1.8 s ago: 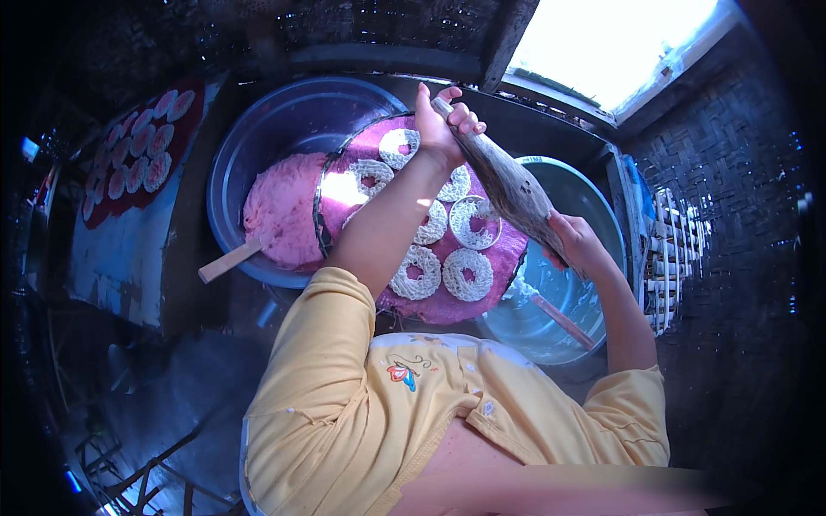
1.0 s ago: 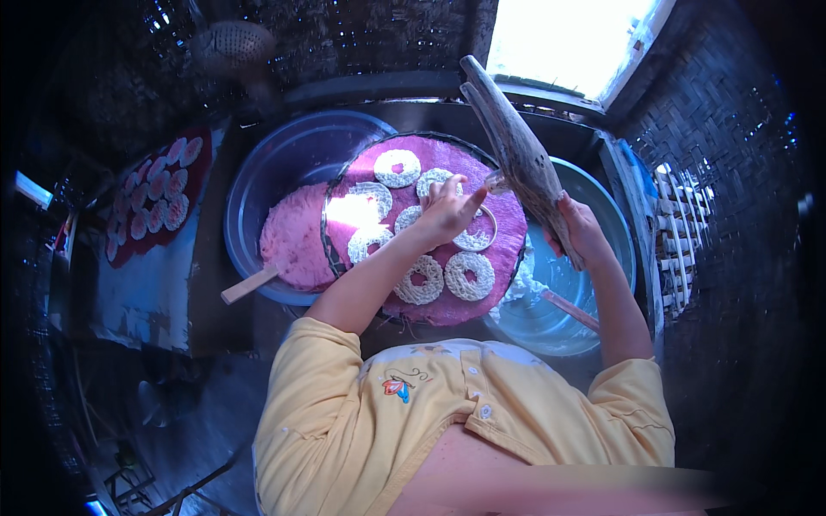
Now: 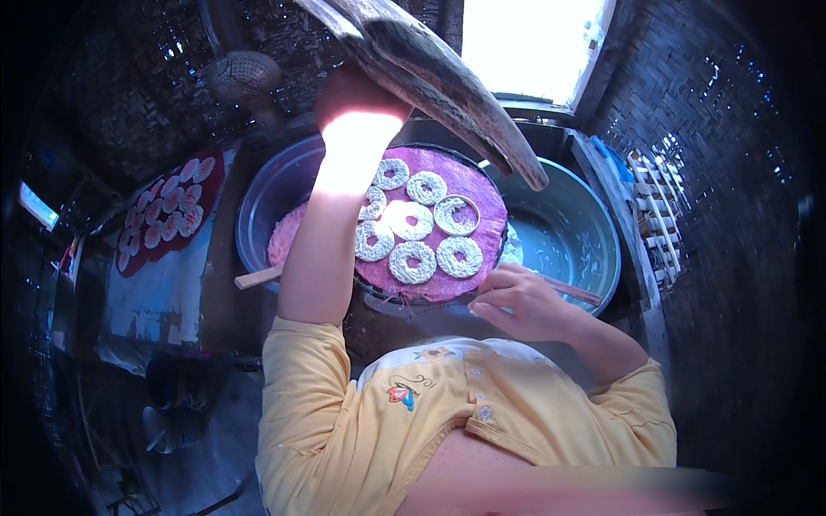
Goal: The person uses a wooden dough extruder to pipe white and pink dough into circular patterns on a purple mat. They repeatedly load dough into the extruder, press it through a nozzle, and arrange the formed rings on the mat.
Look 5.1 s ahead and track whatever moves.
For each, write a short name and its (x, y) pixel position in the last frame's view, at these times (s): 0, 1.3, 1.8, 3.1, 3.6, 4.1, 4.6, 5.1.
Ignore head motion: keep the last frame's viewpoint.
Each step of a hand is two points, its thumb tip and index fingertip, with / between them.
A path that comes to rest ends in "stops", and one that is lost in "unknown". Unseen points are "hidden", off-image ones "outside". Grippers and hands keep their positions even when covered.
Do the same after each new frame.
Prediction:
wooden extruder plunger half (white dough): (419, 58) (588, 253) (651, 207) (228, 282) (265, 312) (425, 288) (443, 278) (458, 269)
wooden extruder barrel half (white dough): (403, 88) (493, 264) (439, 222) (141, 324) (143, 310) (392, 236) (386, 223) (421, 210)
dark wooden spatula for white dough: (563, 288) (563, 288) (563, 288) (527, 273) (559, 269) (518, 216) (556, 240) (616, 193)
left hand: (406, 79)/(385, 71) (480, 273)/(465, 250) (454, 233)/(453, 204) (148, 323)/(148, 303) (150, 330)/(156, 292) (420, 254)/(417, 199) (410, 224)/(399, 184) (437, 222)/(436, 182)
right hand: (490, 309)/(485, 310) (553, 276)/(555, 229) (724, 248)/(736, 231) (533, 281)/(523, 279) (573, 279)/(563, 275) (543, 219)/(527, 228) (445, 221)/(450, 218) (576, 193)/(589, 165)

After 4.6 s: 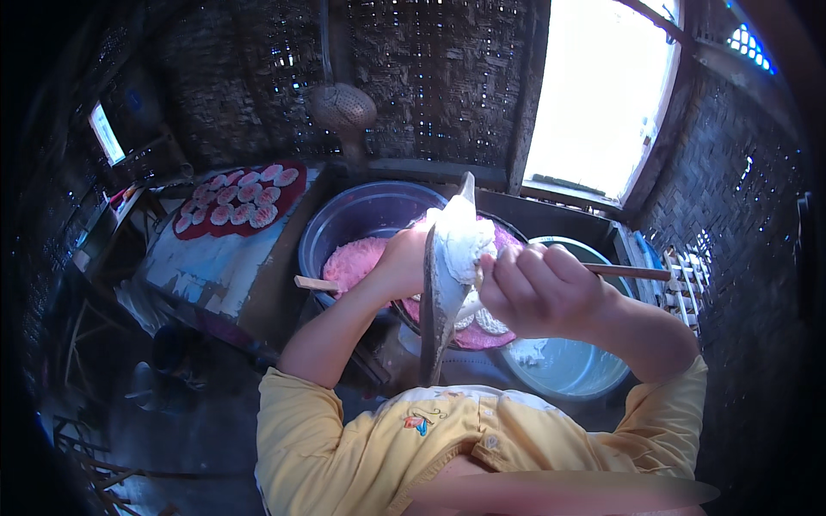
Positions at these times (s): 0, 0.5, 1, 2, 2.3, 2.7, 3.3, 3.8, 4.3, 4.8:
wooden extruder plunger half (white dough): (481, 319) (494, 317) (506, 315) (537, 328) (532, 317) (560, 320) (557, 317) (554, 311) (513, 267) (507, 134)
wooden extruder barrel half (white dough): (445, 264) (475, 262) (512, 250) (549, 264) (538, 242) (555, 245) (550, 236) (537, 229) (428, 187) (380, 166)
dark wooden spatula for white dough: (568, 268) (609, 244) (648, 262) (670, 254) (663, 251) (617, 290) (614, 304) (624, 290) (594, 341) (573, 371)
left hand: (465, 269)/(463, 237) (486, 275)/(492, 241) (527, 261)/(538, 242) (557, 283)/(557, 264) (542, 232)/(552, 232) (565, 254)/(571, 237) (553, 239)/(567, 235) (543, 227)/(553, 226) (443, 187)/(459, 179) (403, 136)/(419, 138)
right hand: (496, 264)/(501, 261) (597, 260)/(608, 238) (644, 275)/(658, 260) (606, 270)/(606, 261) (652, 261)/(659, 250) (610, 300)/(614, 300) (610, 308)/(622, 300) (618, 311)/(625, 306) (558, 336)/(560, 324) (450, 373)/(435, 354)

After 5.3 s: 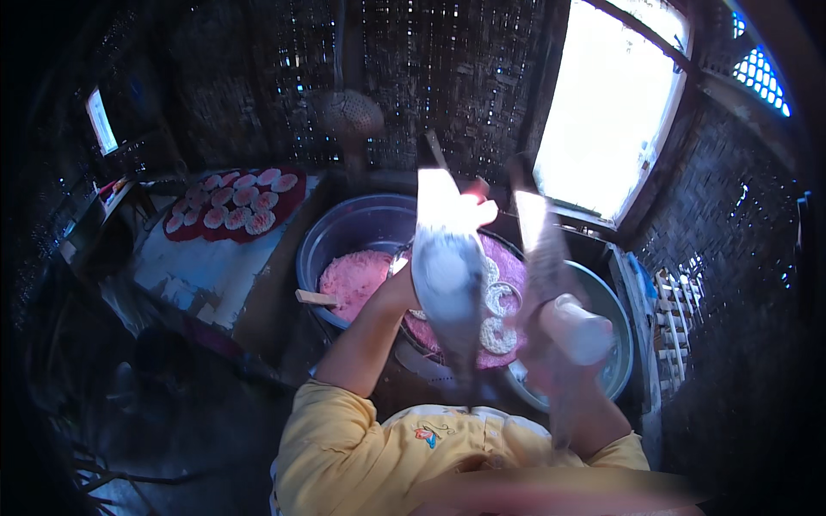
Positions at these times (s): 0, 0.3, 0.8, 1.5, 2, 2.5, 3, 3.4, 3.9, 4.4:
wooden extruder plunger half (white dough): (552, 310) (560, 274) (540, 246) (586, 242) (542, 255) (543, 275) (546, 227) (359, 235) (317, 238) (314, 240)
wooden extruder barrel half (white dough): (448, 271) (464, 279) (499, 273) (549, 277) (517, 268) (520, 288) (517, 230) (400, 255) (357, 262) (355, 262)
left hand: (476, 275)/(482, 224) (478, 313)/(486, 276) (500, 308)/(518, 268) (546, 208)/(556, 156) (461, 191)/(481, 197) (459, 208)/(481, 213) (501, 223)/(502, 206) (415, 248)/(408, 242) (380, 258)/(361, 258) (377, 257)/(358, 260)
right hand: (598, 312)/(529, 290) (533, 329)/(566, 250) (540, 312)/(550, 248) (639, 300)/(566, 306) (569, 285)/(551, 295) (568, 299)/(549, 312) (555, 262)/(540, 248) (530, 295)/(534, 300) (523, 310)/(526, 314) (523, 306)/(528, 309)

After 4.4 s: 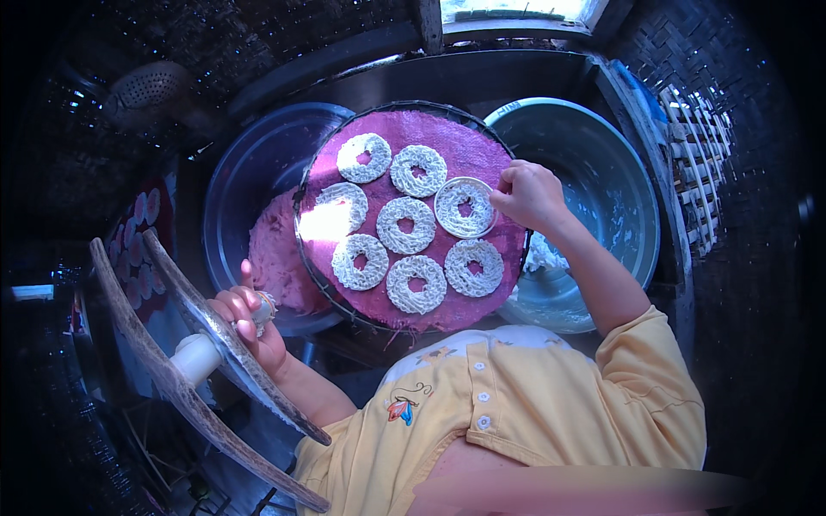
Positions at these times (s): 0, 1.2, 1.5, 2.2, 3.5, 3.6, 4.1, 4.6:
wooden extruder plunger half (white dough): (174, 383) (171, 384) (170, 380) (214, 434) (307, 448) (308, 447) (311, 445) (314, 452)
wooden extruder barrel half (white dough): (230, 343) (225, 346) (224, 344) (246, 407) hidden hidden hidden hidden
metal ring mold: (466, 208) (473, 151) (473, 151) (448, 298) (470, 144) (469, 143) (471, 142) (472, 137)
left hand: (245, 319)/(235, 322) (237, 323)/(227, 321) (238, 321)/(228, 320) (263, 395)/(259, 388) (345, 445)/(343, 442) stops
right hand: (497, 196)/(506, 195) (501, 130)/(506, 130) (501, 127)/(511, 129) (471, 292)/(473, 296) (502, 119)/(513, 119) (505, 122)/(516, 121) (495, 135)/(506, 133) (494, 109)/(503, 107)

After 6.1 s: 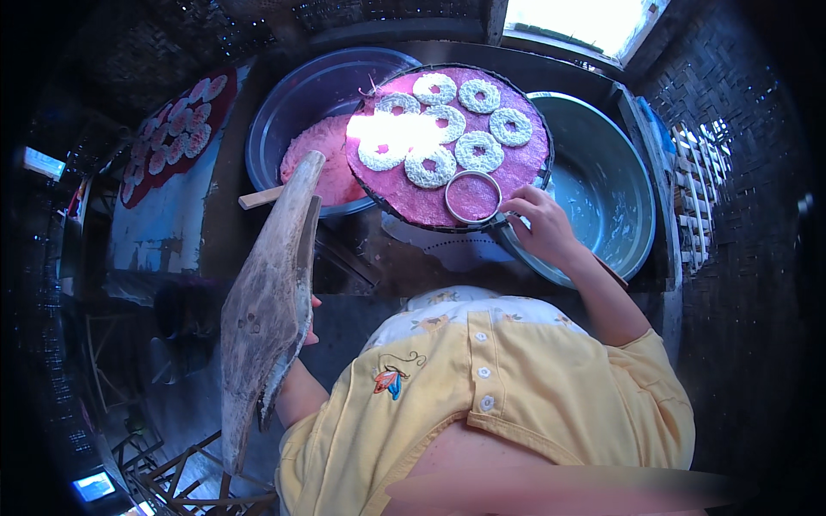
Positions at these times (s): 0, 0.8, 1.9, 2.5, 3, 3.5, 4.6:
wooden extruder plunger half (white dough): (262, 316) (268, 306) (540, 153) (509, 145) (493, 170) (421, 274) hidden
wooden extruder barrel half (white dough): (305, 277) (310, 267) (506, 182) (481, 160) (468, 186) (398, 291) hidden
left hand: (312, 311)/(315, 300) (317, 290)/(322, 280) (393, 70)/(441, 67) (369, 68)/(406, 75) (355, 87)/(399, 91) (295, 264)/(293, 255) (322, 228)/(313, 222)
right hand: (514, 217)/(507, 210) (506, 215)/(498, 205) (585, 180)/(545, 212) (543, 170)/(539, 197) (534, 209)/(529, 221) (475, 301)/(454, 257) (261, 235)/(225, 170)

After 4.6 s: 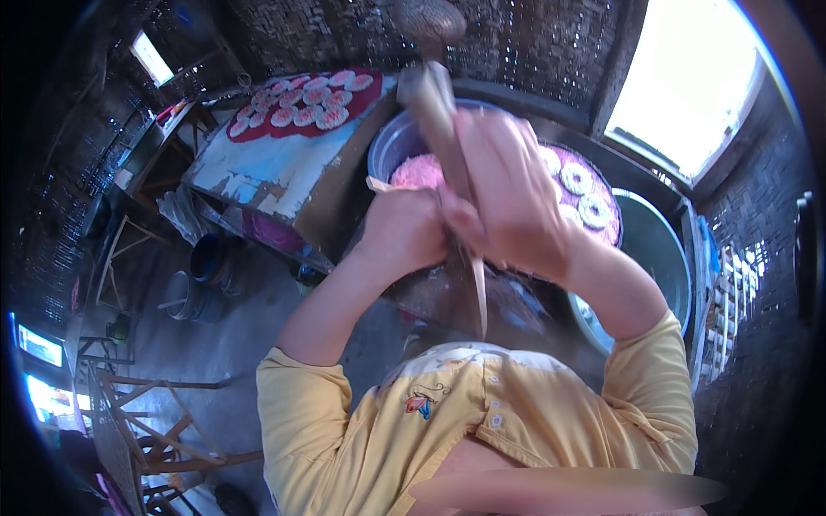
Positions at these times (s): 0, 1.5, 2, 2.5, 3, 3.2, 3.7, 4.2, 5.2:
wooden extruder plunger half (pink dough): (445, 148) (323, 198) (316, 211) (318, 205) (307, 199) (328, 201) (388, 213) (385, 209) (376, 230)
wooden extruder barrel half (pink dough): (470, 252) (243, 181) (244, 175) (244, 176) (231, 179) (275, 172) (380, 185) (364, 158) (352, 180)
light wooden spatula for pink dough: (383, 187) (438, 199) (432, 216) (436, 203) (443, 193) (469, 157) (461, 122) (485, 98) (459, 122)
left hand: (446, 225)/(443, 216) (247, 192)/(261, 179) (241, 187)/(256, 178) (245, 187)/(257, 176) (248, 187)/(251, 173) (300, 174)/(297, 159) (384, 186)/(394, 153) (387, 160)/(381, 134) (374, 181)/(373, 148)
right hand: (446, 189)/(452, 132) (454, 211)/(461, 208) (445, 226)/(453, 231) (449, 215)/(454, 212) (453, 205)/(461, 218) (493, 178)/(490, 189) (490, 128)/(485, 113) (517, 118)/(504, 82) (493, 133)/(506, 118)

